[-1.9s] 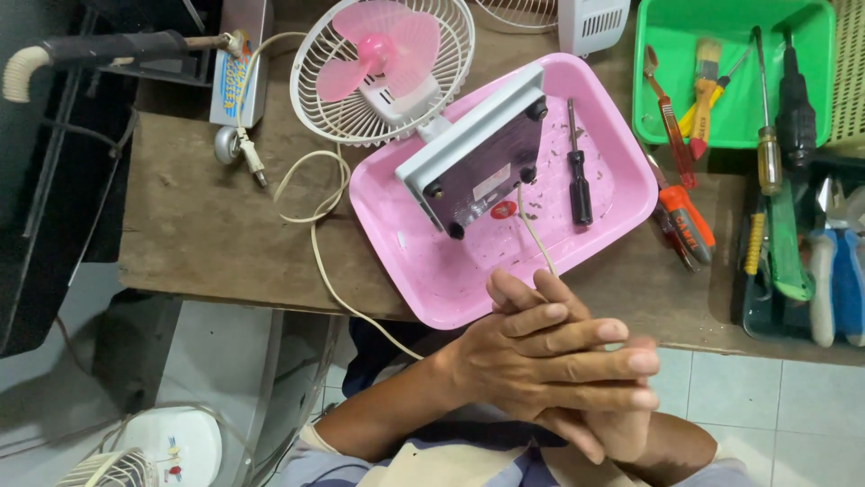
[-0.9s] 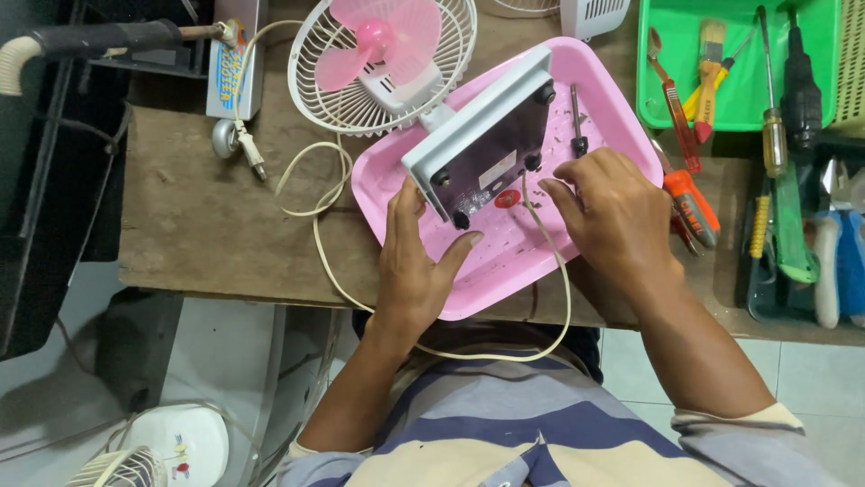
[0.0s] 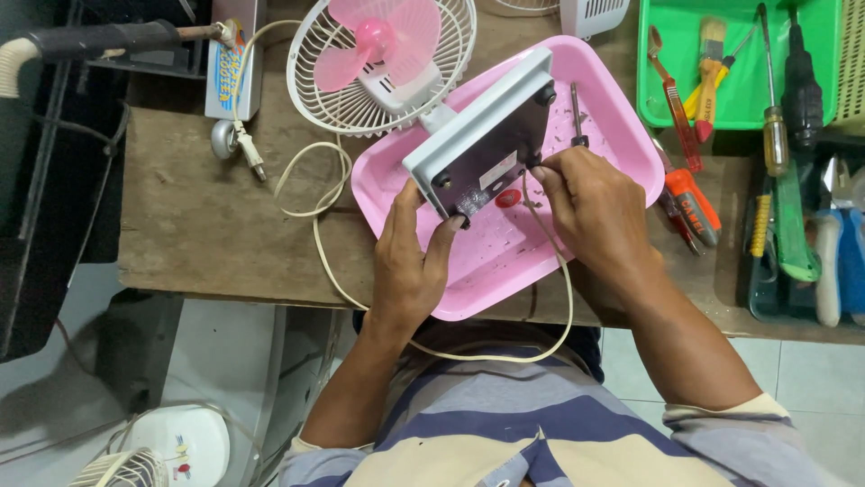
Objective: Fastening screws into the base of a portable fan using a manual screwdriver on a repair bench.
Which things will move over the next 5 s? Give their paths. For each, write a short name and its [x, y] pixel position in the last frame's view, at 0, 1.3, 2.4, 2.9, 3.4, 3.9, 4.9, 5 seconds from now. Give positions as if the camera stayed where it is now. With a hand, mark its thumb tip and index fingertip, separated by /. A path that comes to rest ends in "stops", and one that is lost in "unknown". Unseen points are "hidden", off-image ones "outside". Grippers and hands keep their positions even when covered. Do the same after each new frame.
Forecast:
black-handled screwdriver: [578, 137] [578, 137] [580, 146] [612, 162] [609, 221] [590, 217] stops
left hand: [459, 218]/[426, 173] [457, 219]/[427, 174] [473, 236]/[419, 170] [478, 207]/[431, 190] [487, 199]/[457, 157] [487, 200]/[455, 149] [488, 202]/[457, 155] [487, 201]/[458, 156]
right hand: [539, 170]/[545, 170] [536, 174]/[545, 170] [568, 174]/[596, 147] [634, 185]/[628, 170] [615, 248]/[620, 216] [601, 245]/[606, 212] [594, 241]/[600, 214] [595, 240]/[598, 214]

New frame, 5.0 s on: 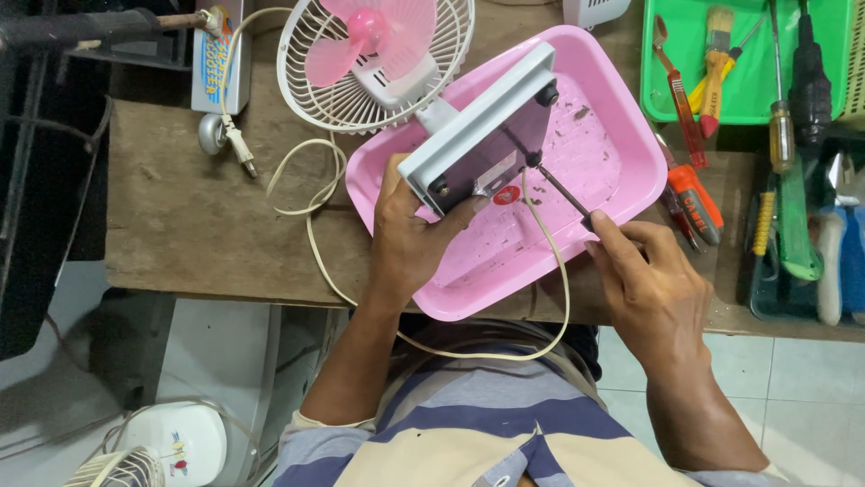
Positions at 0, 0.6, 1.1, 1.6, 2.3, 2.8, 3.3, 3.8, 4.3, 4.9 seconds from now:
left hand: [483, 203]/[453, 155] [482, 203]/[455, 154] [483, 205]/[458, 162] [484, 205]/[459, 163] [482, 204]/[456, 165] [481, 205]/[455, 165] [480, 203]/[447, 177] stops

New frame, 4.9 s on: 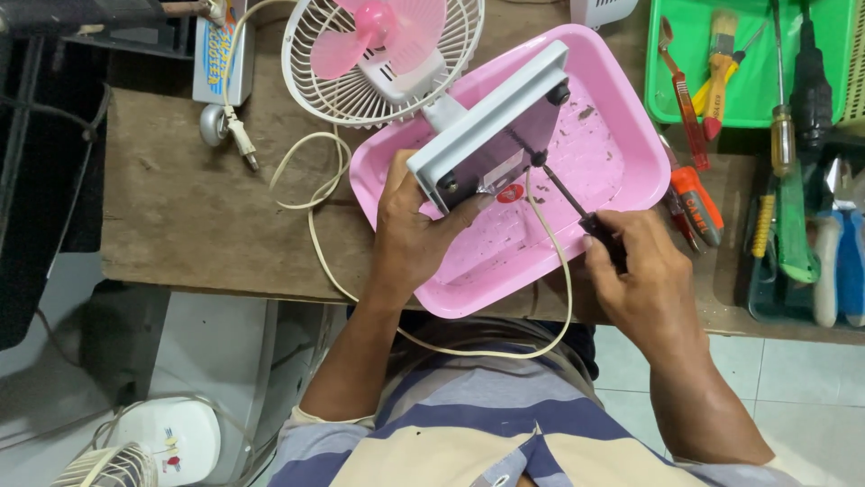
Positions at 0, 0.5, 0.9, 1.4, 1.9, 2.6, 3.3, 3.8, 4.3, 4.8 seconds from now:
right hand: [588, 238]/[601, 214] [599, 234]/[599, 216] [593, 233]/[600, 211] [591, 236]/[608, 214] [605, 232]/[602, 214] [597, 235]/[598, 212] [589, 236]/[596, 209] [592, 231]/[593, 209] [590, 235]/[594, 213] [588, 237]/[597, 212]

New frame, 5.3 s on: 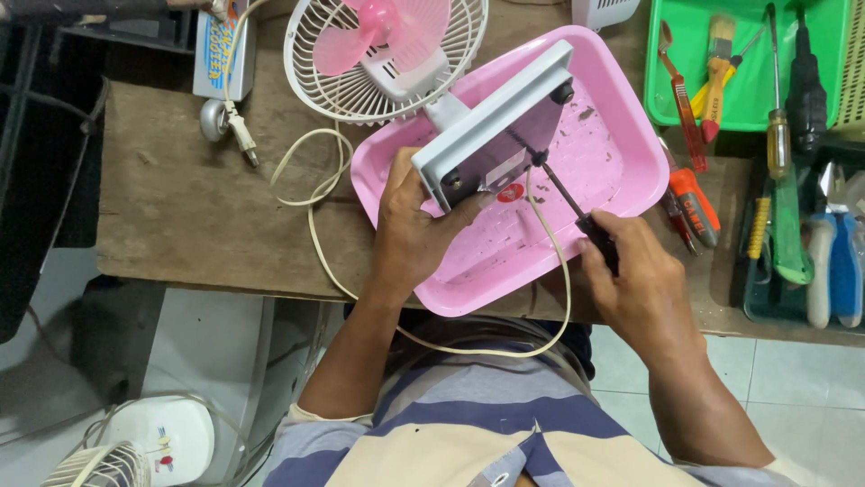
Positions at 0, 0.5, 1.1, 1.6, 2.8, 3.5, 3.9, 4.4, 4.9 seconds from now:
black-handled screwdriver: [585, 222] [590, 221] [592, 220] [590, 221] [590, 220] [602, 245] [565, 262] [554, 265] [549, 264]
left hand: [490, 199]/[459, 174] [487, 198]/[456, 173] [489, 198]/[459, 173] [492, 198]/[462, 174] [489, 199]/[457, 175] [467, 213]/[450, 184] [491, 200]/[464, 164] stops
right hand: [585, 244]/[599, 213] [593, 242]/[600, 209] [595, 242]/[597, 208] [590, 237]/[592, 204] [597, 231]/[596, 201] [603, 275]/[613, 230] [574, 287]/[574, 255] [563, 288]/[563, 258] [558, 286]/[557, 255]

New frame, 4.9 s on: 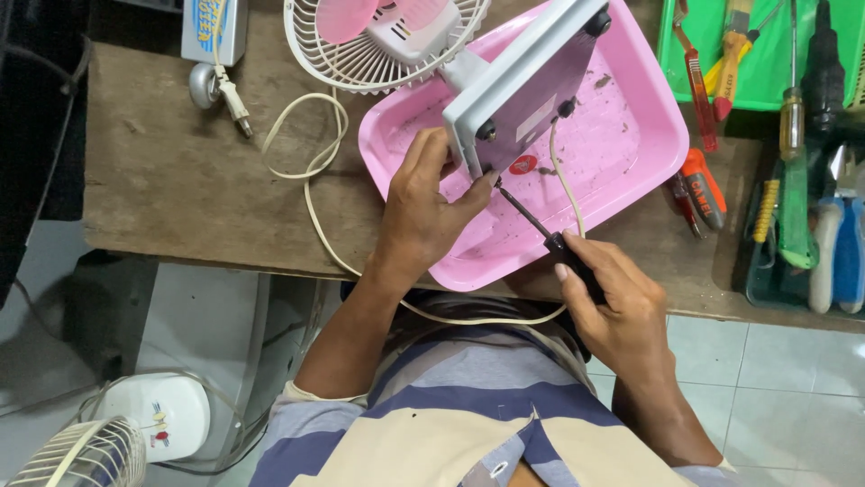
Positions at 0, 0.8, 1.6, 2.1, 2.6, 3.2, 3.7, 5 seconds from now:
left hand: [489, 176]/[466, 143] [492, 177]/[467, 146] [491, 179]/[465, 147] [489, 179]/[464, 149] [491, 176]/[467, 150] [490, 174]/[468, 147] [489, 174]/[466, 150] [480, 194]/[462, 144]
right hand: [563, 265]/[563, 232] [564, 261]/[558, 237] [551, 270]/[568, 232] [568, 257]/[551, 241] [550, 261]/[560, 238] [547, 260]/[562, 232] [551, 260]/[551, 237] [558, 244]/[538, 237]

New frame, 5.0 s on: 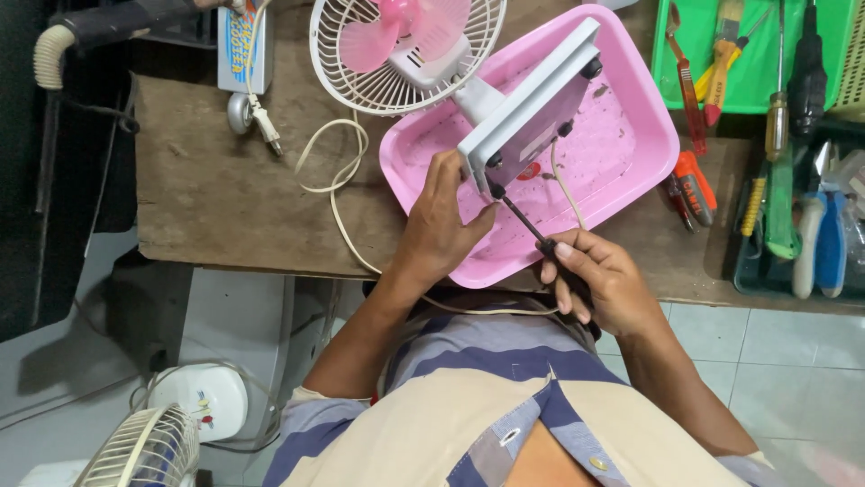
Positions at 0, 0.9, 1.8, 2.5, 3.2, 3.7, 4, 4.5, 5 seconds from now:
right hand: [560, 248]/[542, 241] [552, 260]/[558, 233] [549, 256]/[551, 232] [548, 257]/[550, 234] [549, 256]/[548, 233] [551, 255]/[554, 229] stops

